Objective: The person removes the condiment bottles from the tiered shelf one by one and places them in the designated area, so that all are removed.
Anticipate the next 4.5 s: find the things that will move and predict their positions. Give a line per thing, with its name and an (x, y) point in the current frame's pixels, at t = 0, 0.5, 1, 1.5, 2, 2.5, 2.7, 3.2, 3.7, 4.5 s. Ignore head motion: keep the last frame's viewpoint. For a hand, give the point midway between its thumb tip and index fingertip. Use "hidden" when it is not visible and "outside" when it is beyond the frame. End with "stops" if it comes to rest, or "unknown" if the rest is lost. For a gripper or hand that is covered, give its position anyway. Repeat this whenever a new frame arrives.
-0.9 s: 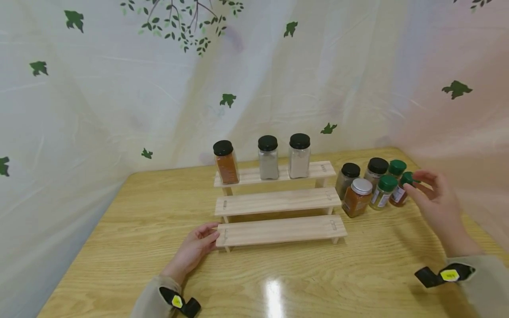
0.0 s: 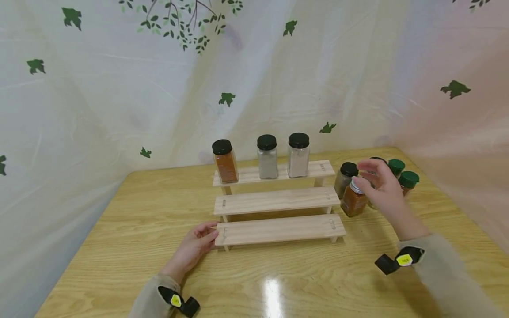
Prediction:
black-lidded jar of cream-white powder: (298, 156) (298, 156) (298, 156) (298, 156) (298, 156) (298, 156) (299, 156) (299, 157) (298, 160) (303, 173)
right hand: (356, 171) (327, 165) (310, 155) (302, 151) (301, 153) (299, 153) (298, 153) (298, 153) (298, 156) (305, 171)

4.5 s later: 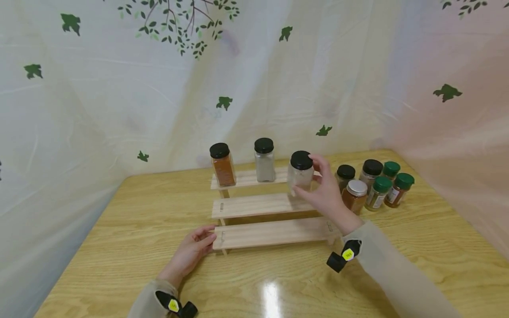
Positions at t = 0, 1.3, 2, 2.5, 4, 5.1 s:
black-lidded jar of cream-white powder: (300, 175) (334, 209) (357, 213) (365, 216) stops
right hand: (302, 173) (337, 207) (362, 212) (369, 212) (370, 211) (341, 187)

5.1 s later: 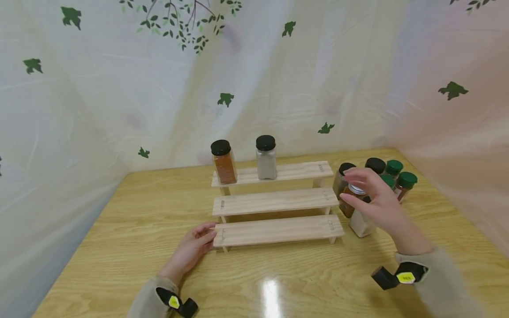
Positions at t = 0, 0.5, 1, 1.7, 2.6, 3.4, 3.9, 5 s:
black-lidded jar of grey-white powder: (266, 157) (266, 157) (266, 157) (266, 157) (266, 158) (265, 162) (267, 164) (281, 189)
right hand: (343, 185) (314, 180) (289, 167) (274, 154) (266, 153) (266, 156) (269, 159) (283, 184)

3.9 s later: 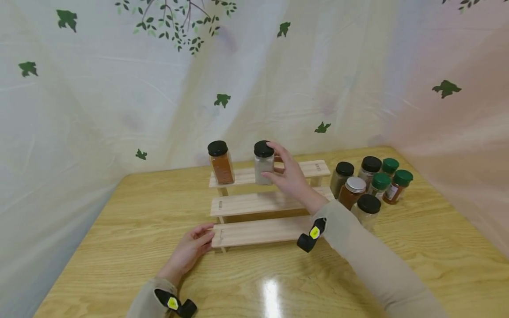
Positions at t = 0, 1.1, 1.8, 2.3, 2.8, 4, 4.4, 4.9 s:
black-lidded jar of grey-white powder: (264, 163) (278, 188) (297, 192) (317, 189) (366, 177) (402, 201) (392, 211) (390, 213)
right hand: (266, 158) (280, 183) (300, 188) (323, 187) (375, 178) (407, 195) (396, 206) (395, 209)

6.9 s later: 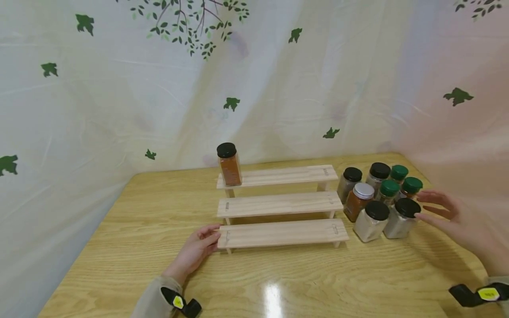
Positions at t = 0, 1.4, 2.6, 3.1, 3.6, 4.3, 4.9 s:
black-lidded jar of orange spice: (229, 165) (229, 165) (229, 165) (229, 165) (229, 165) (231, 169) (241, 173)
right hand: (416, 203) (298, 188) (230, 163) (229, 164) (230, 163) (233, 167) (244, 171)

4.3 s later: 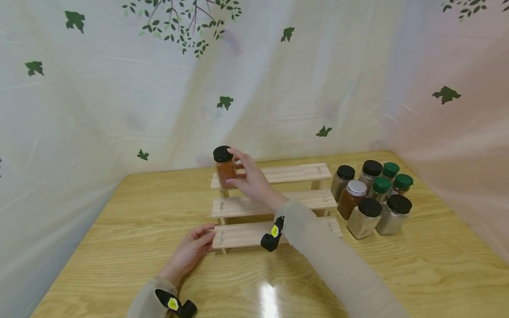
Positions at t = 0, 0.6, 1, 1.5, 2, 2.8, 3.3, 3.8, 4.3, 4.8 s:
black-lidded jar of orange spice: (226, 168) (235, 172) (243, 180) (251, 194) (262, 204) (286, 210) (315, 207) (359, 195) (413, 184) (445, 188)
right hand: (228, 165) (239, 169) (247, 176) (257, 189) (267, 200) (291, 207) (322, 205) (370, 195) (425, 182) (456, 190)

